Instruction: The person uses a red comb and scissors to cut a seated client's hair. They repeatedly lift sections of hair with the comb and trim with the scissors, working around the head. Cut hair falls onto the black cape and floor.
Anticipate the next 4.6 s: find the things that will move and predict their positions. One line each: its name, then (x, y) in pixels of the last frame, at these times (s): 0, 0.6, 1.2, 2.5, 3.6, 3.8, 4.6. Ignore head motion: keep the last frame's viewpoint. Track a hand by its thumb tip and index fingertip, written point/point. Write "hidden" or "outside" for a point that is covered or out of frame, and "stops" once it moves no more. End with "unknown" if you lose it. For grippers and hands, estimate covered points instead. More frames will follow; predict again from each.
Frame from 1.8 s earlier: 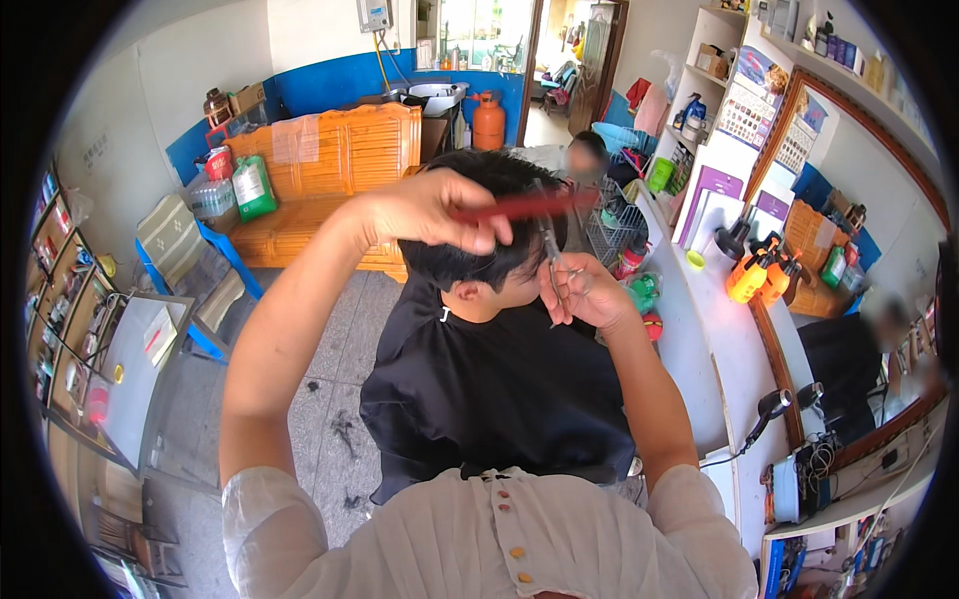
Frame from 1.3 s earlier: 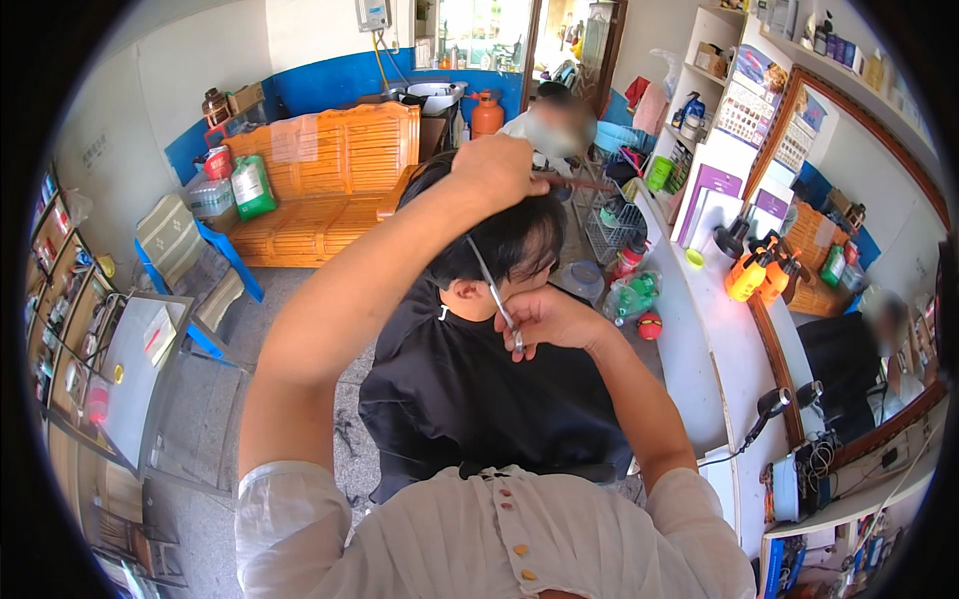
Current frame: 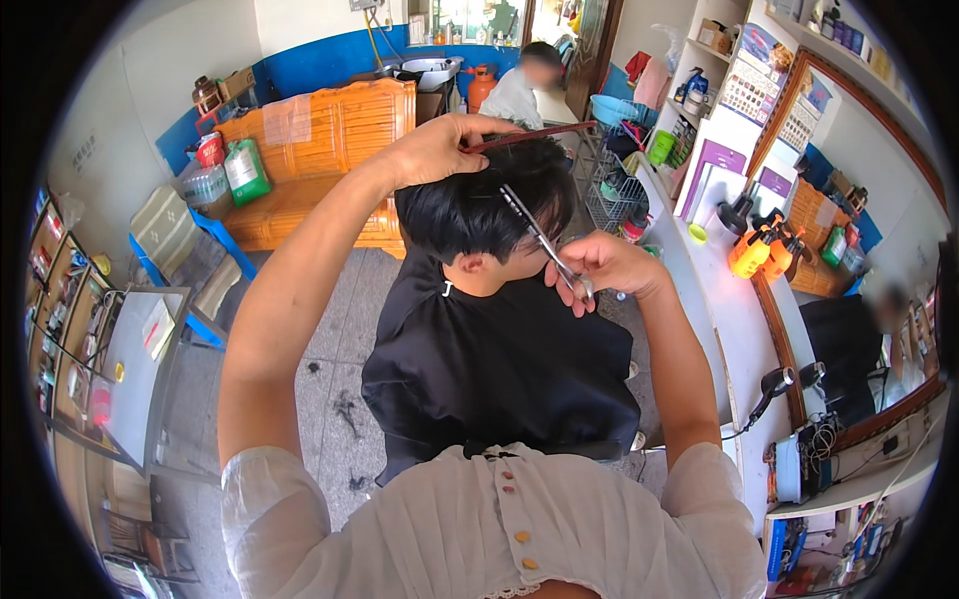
red comb: (527, 135) (540, 180) (527, 145) (528, 146) (521, 154) stops
silver hair scissors: (550, 249) (587, 253) (538, 260) (508, 259) (476, 281) (499, 299) (487, 312)
left hand: (486, 167)/(508, 153) (489, 181)/(478, 161) (479, 172)/(480, 160) (479, 175)/(485, 174) (466, 183)/(478, 168) stops
right hand: (572, 291)/(556, 283) (589, 296)/(576, 290) (545, 308)/(537, 297) (510, 311)/(503, 301) (487, 334)/(480, 325) (501, 352)/(498, 337) (498, 357)/(494, 345)

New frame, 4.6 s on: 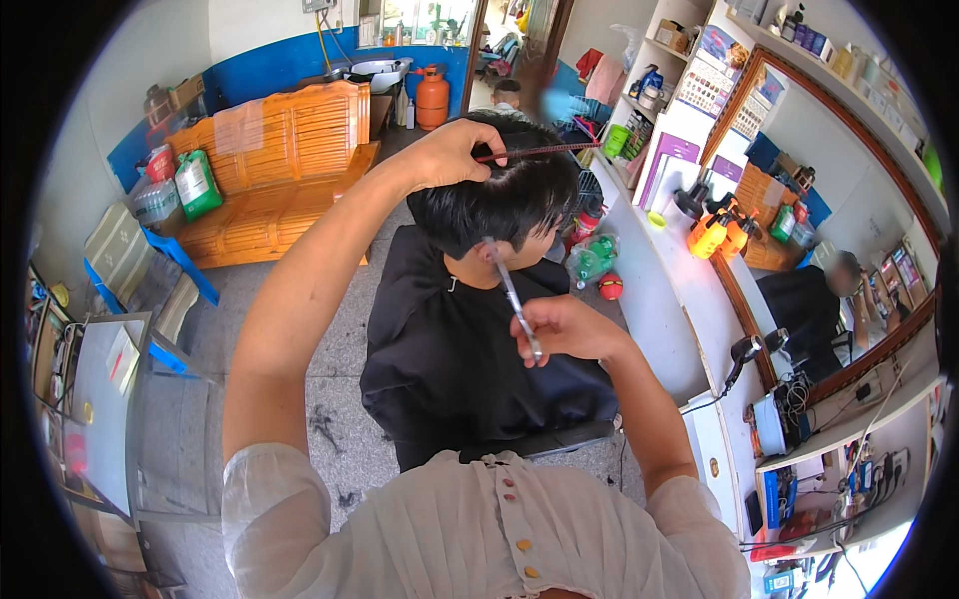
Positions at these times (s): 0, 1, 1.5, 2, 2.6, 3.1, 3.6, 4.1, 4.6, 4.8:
red comb: (536, 150) (530, 150) (533, 154) (531, 152) (560, 139) (472, 267) (490, 213) (508, 164) (561, 159) (578, 149)
silver hair scissors: (514, 301) (509, 246) (533, 285) (541, 268) (576, 327) (631, 375) (585, 406) (603, 410) (612, 383) (632, 347)
left hand: (486, 177)/(499, 165) (480, 179)/(496, 164) (483, 180)/(498, 165) (484, 181)/(500, 166) (528, 124)/(527, 120) (440, 256)/(449, 251) (585, 261)/(590, 251) (470, 142)/(470, 141) (515, 136)/(523, 132) (546, 120)/(550, 117)
right hand: (531, 343)/(523, 332) (484, 278)/(477, 271) (506, 306)/(497, 295) (543, 266)/(526, 264) (574, 343)/(559, 335) (615, 393)/(609, 384) (603, 388)/(579, 395) (611, 400)/(593, 406) (610, 386)/(605, 379) (620, 361)/(617, 344)

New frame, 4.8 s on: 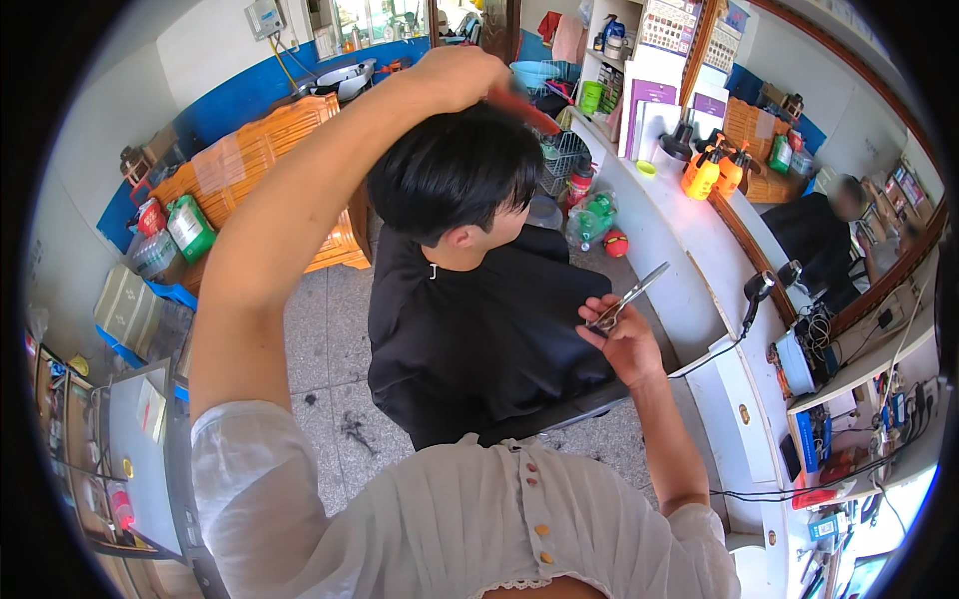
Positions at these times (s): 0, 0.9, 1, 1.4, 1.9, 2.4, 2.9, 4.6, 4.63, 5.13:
red comb: (520, 109) (402, 132) (370, 109) (521, 88) (469, 95) (448, 104) (441, 117) (421, 132) stops
silver hair scissors: (623, 301) (542, 135) (531, 118) (553, 147) (577, 227) (515, 204) (493, 229) (462, 243) (458, 249) (476, 219)
left hand: (480, 89)/(484, 85) (354, 171)/(356, 165) (370, 150)/(370, 151) (522, 117)/(518, 144) (483, 137)/(477, 166) (465, 152)/(461, 183) (452, 168)/(448, 196) (433, 188)/(427, 220) stops
right hand: (613, 318)/(608, 301) (532, 107)/(506, 102) (511, 105)/(481, 110) (517, 137)/(484, 146) (579, 237)/(559, 232) (551, 237)/(496, 250) (525, 275)/(482, 277) (498, 283)/(461, 292) (490, 300)/(457, 306) (507, 254)/(461, 267)

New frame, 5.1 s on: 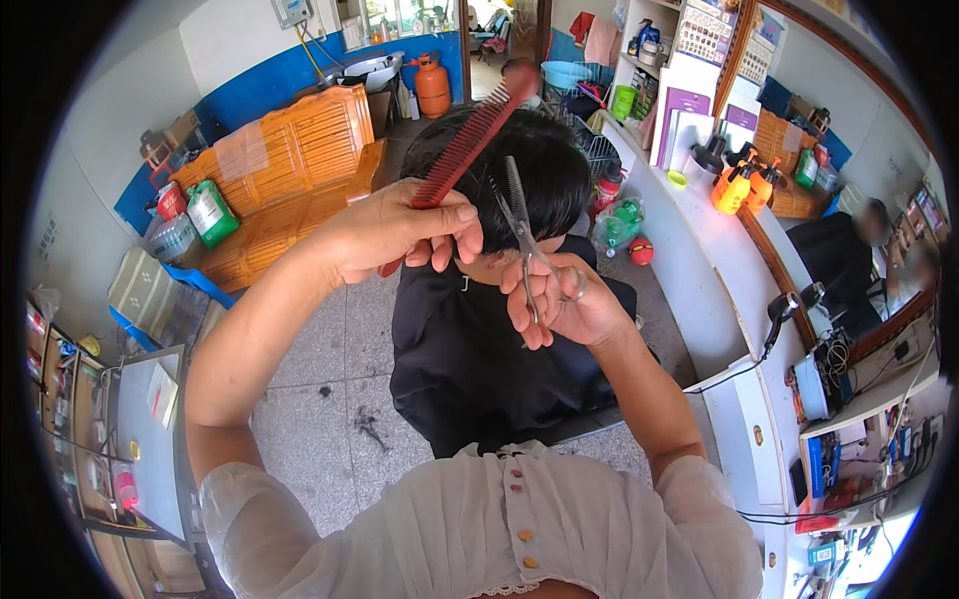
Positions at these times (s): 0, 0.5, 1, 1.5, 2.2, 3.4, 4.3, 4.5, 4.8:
red comb: (469, 147) (455, 88) (485, 96) (381, 79) (465, 116) (436, 138) (423, 142) (420, 145) (413, 154)
silver hair scissors: (526, 243) (600, 234) (621, 193) (532, 155) (641, 296) (503, 271) (506, 219) (480, 252) (468, 261)
left hand: (478, 211)/(470, 247) (463, 144)/(478, 160) (485, 142)/(495, 153) (410, 106)/(432, 109) (489, 150)/(500, 178) (453, 184)/(457, 214) (441, 193)/(441, 224) (438, 199)/(438, 229) (430, 207)/(431, 239)
right hand: (559, 284)/(505, 290) (602, 289)/(565, 245) (620, 162)/(580, 165) (496, 137)/(478, 158) (637, 282)/(617, 283) (535, 318)/(492, 326) (530, 258)/(482, 271) (511, 297)/(470, 299) (498, 303)/(462, 302)

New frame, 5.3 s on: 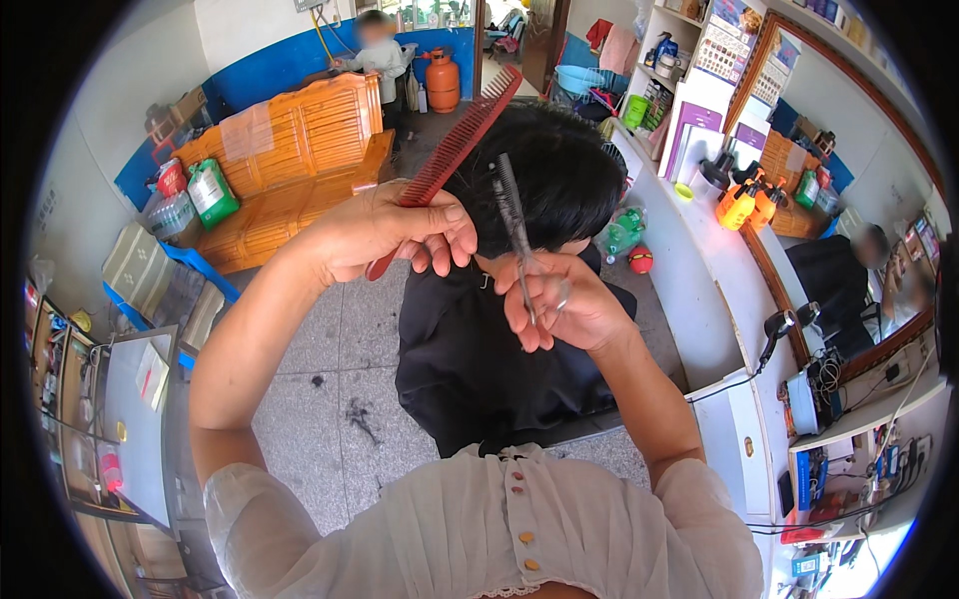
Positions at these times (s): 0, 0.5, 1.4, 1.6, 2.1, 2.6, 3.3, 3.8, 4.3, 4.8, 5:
red comb: (451, 153) (435, 245) (597, 188) (633, 177) (531, 255) (587, 181) (664, 192) (570, 173) (497, 221) (611, 207) (584, 194)
silver hair scissors: (520, 243) (560, 329) (652, 261) (665, 250) (599, 346) (619, 273) (653, 287) (589, 287) (520, 337) (620, 307) (623, 290)
left hand: (468, 210)/(462, 247) (465, 251)/(512, 275) (425, 373)/(433, 359) (431, 374)/(441, 362) (445, 376)/(455, 365) (450, 378)/(460, 370) (433, 384)/(445, 377) (430, 383)/(442, 377) (419, 385)/(433, 379) (413, 387)/(427, 382) (411, 387)/(425, 382)
right hand: (538, 296)/(497, 296) (517, 320)/(488, 324) (628, 258)/(627, 245) (627, 228)/(617, 222) (592, 283)/(594, 271) (578, 250)/(566, 247) (624, 256)/(619, 249) (562, 251)/(557, 241) (535, 287)/(539, 273) (613, 268)/(608, 257) (602, 255)/(600, 243)

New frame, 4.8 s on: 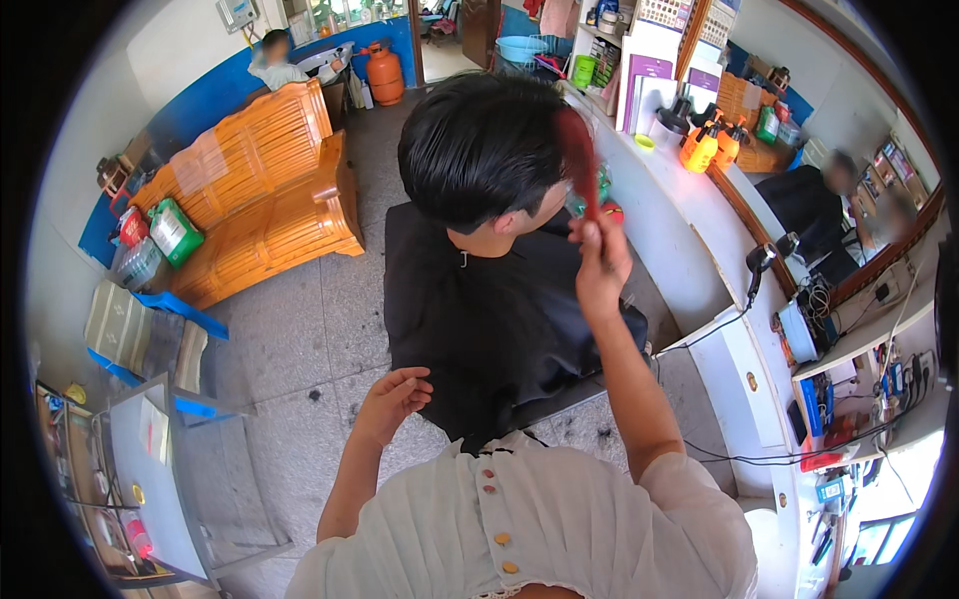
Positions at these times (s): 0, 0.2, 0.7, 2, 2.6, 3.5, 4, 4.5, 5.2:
red comb: (580, 165) (551, 156) (499, 191) (564, 244) (487, 128) (473, 248) (510, 251) (518, 167) (563, 113)
silver hair scissors: (605, 262) (605, 245) (560, 284) (576, 351) (606, 352) (610, 365) (608, 368) (608, 368) (601, 361)
left hand: (412, 380)/(425, 373) (410, 381)/(423, 373) (394, 385)/(407, 377) (526, 292)/(520, 294) (427, 112)/(428, 102) (428, 208)/(434, 204) (431, 225)/(453, 211) (441, 170)/(453, 160) (494, 125)/(513, 102)
right hand: (592, 225)/(585, 214) (579, 213)/(575, 202) (558, 257)/(550, 238) (542, 344)/(515, 352) (575, 352)/(561, 363) (581, 362)/(568, 370) (581, 367)/(568, 374) (582, 366)/(569, 373) (574, 362)/(562, 367)

